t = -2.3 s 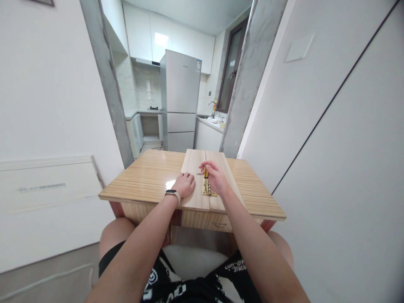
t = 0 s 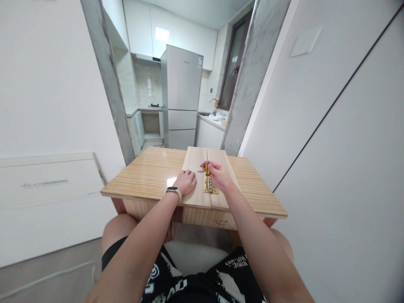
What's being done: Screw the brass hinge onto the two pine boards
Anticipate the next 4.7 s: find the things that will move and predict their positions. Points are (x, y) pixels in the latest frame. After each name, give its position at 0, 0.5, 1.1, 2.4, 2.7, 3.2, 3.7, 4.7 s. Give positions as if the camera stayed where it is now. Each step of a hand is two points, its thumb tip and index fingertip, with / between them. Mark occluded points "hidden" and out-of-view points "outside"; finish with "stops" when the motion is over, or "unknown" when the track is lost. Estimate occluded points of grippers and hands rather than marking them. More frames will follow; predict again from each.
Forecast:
yellow and black screwdriver: (207, 173) (207, 172) (236, 180) (244, 184) (244, 184) (243, 184) (242, 179) (228, 168)
left hand: (196, 179)/(196, 176) (197, 179)/(196, 177) (197, 174)/(200, 170) (213, 181)/(217, 184) (214, 183)/(216, 187) (217, 184)/(220, 188) (217, 185)/(222, 183) (216, 186)/(221, 181)
right hand: (208, 164)/(203, 165) (207, 162)/(202, 164) (243, 167)/(237, 170) (252, 169)/(243, 176) (251, 169)/(242, 176) (250, 169)/(241, 177) (250, 164)/(240, 171) (231, 156)/(228, 161)

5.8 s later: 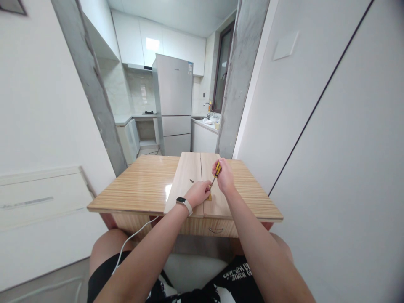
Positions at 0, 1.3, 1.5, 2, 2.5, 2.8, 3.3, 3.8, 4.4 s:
left hand: (208, 192)/(213, 189) (190, 185)/(191, 179) stops

